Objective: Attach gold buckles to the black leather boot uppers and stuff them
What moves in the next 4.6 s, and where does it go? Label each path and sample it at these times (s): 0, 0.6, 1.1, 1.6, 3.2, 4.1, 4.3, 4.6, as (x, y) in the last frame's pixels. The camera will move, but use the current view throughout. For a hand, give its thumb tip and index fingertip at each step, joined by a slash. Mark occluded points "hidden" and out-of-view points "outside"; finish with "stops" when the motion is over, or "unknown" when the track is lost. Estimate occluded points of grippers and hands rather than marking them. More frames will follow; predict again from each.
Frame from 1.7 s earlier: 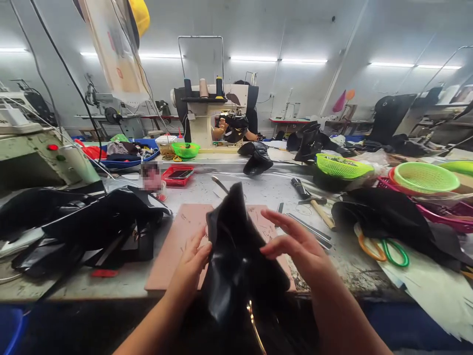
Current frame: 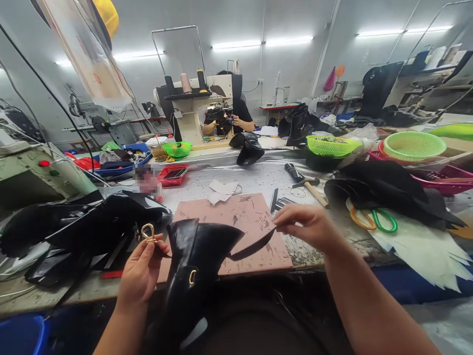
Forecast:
black leather boot upper with strap and gold buckle: (191, 276) (184, 288) (183, 279) (201, 262) (208, 297) (189, 285) (191, 270) (197, 274)
left hand: (156, 242)/(160, 237) (158, 246)/(163, 251) (107, 241)/(112, 235) (219, 296)/(219, 290) (204, 260)/(206, 255) (196, 257)/(198, 253) (189, 243)/(194, 229) (190, 254)/(192, 240)
right hand: (277, 230)/(277, 226) (274, 316)/(287, 297) (227, 275)/(233, 285) (216, 212)/(213, 222) (211, 257)/(212, 254) (162, 295)/(177, 265) (208, 234)/(192, 230) (213, 244)/(208, 215)

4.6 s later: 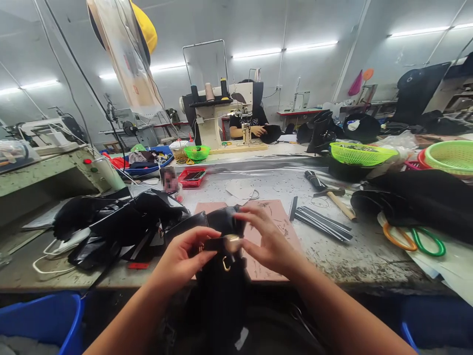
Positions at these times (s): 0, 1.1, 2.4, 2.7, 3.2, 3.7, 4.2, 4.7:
black leather boot upper with strap and gold buckle: (223, 271) (227, 284) (229, 275) (232, 279) (239, 279) (242, 288) (243, 290) (240, 293)
left hand: (217, 250)/(218, 238) (236, 256)/(237, 251) (231, 251)/(225, 244) (233, 254)/(230, 247) (237, 256)/(234, 249) (243, 279)/(242, 273) (243, 274)/(245, 273) (245, 277)/(250, 281)
right hand: (237, 244)/(234, 215) (235, 255)/(227, 258) (242, 273)/(244, 258) (240, 265)/(245, 264) (253, 251)/(255, 262) (255, 258)/(241, 259) (248, 242)/(239, 243) (237, 239)/(242, 242)

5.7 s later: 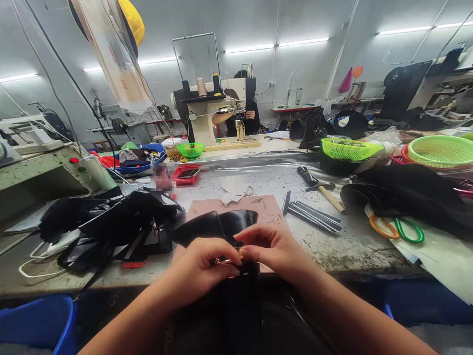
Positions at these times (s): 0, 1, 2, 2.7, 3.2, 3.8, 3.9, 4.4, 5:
black leather boot upper with strap and gold buckle: (236, 284) (229, 288) (229, 291) (229, 290) (228, 288) (228, 284) (228, 284) (226, 288) (229, 293)
left hand: (235, 271)/(241, 273) (229, 269)/(229, 263) (228, 269)/(229, 260) (228, 269)/(236, 260) (230, 266)/(232, 257) (234, 258)/(234, 254) (234, 255)/(232, 252) (234, 258)/(229, 255) (234, 270)/(234, 262)
right hand: (238, 256)/(235, 242) (237, 269)/(238, 258) (239, 270)/(237, 260) (247, 260)/(245, 255) (239, 267)/(239, 259) (244, 255)/(235, 249) (241, 264)/(230, 256) (242, 277)/(227, 278) (242, 263)/(237, 268)

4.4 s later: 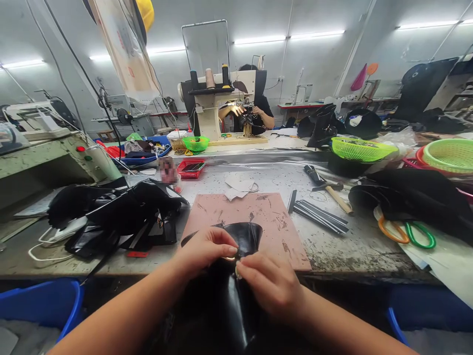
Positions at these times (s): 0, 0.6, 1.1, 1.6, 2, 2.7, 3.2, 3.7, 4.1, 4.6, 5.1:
black leather boot upper with strap and gold buckle: (233, 281) (236, 287) (231, 288) (236, 287) (236, 285) (237, 287) (241, 285) (240, 285) (241, 286) (232, 279) (228, 279)
left hand: (241, 252)/(235, 249) (242, 264)/(241, 257) (239, 270)/(243, 271) (241, 266)/(243, 274) (240, 262)/(238, 261) (243, 266)/(236, 255) (242, 264)/(238, 259) (243, 271)/(244, 265) (239, 265)/(243, 263) (244, 255)/(238, 250) (241, 246)/(234, 244)
right hand: (250, 272)/(234, 272) (249, 258)/(244, 262) (252, 269)/(248, 275) (247, 265)/(254, 268) (247, 273)/(243, 255) (251, 262)/(243, 256) (257, 257)/(252, 257) (252, 268)/(257, 277) (253, 267)/(248, 254) (241, 290)/(245, 271) (243, 292)/(244, 288)

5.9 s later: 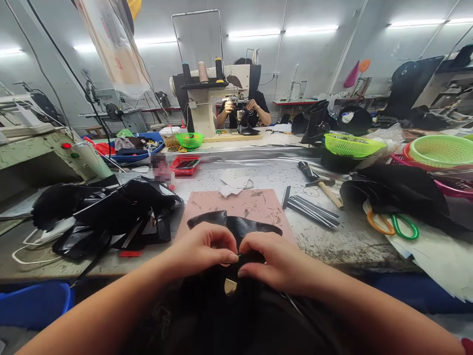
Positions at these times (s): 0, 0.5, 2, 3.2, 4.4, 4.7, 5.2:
black leather boot upper with strap and gold buckle: (231, 284) (232, 284) (232, 281) (220, 282) (234, 283) (235, 281) (229, 244)
left hand: (237, 258)/(235, 258) (236, 263)/(231, 256) (240, 263)/(233, 256) (239, 261)/(236, 268) (236, 257)/(235, 259) (243, 260)/(242, 261) (232, 219)/(227, 223)
right hand: (241, 273)/(239, 262) (244, 262)/(242, 265) (247, 256)/(250, 240) (245, 259)/(248, 250) (242, 263)/(242, 262) (241, 249)/(248, 265) (268, 224)/(253, 269)

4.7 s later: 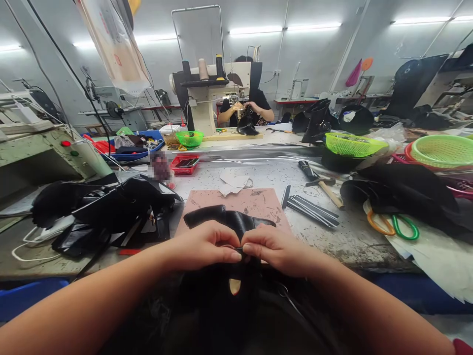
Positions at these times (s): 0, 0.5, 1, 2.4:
black leather boot upper with strap and gold buckle: (232, 281) (227, 244) (230, 219) (242, 215)
left hand: (241, 260)/(240, 261) (230, 218)/(224, 223) (204, 238)/(211, 225) unknown
right hand: (239, 249)/(246, 264) (267, 223)/(251, 268) (243, 220)/(238, 220) (252, 222)/(250, 231)

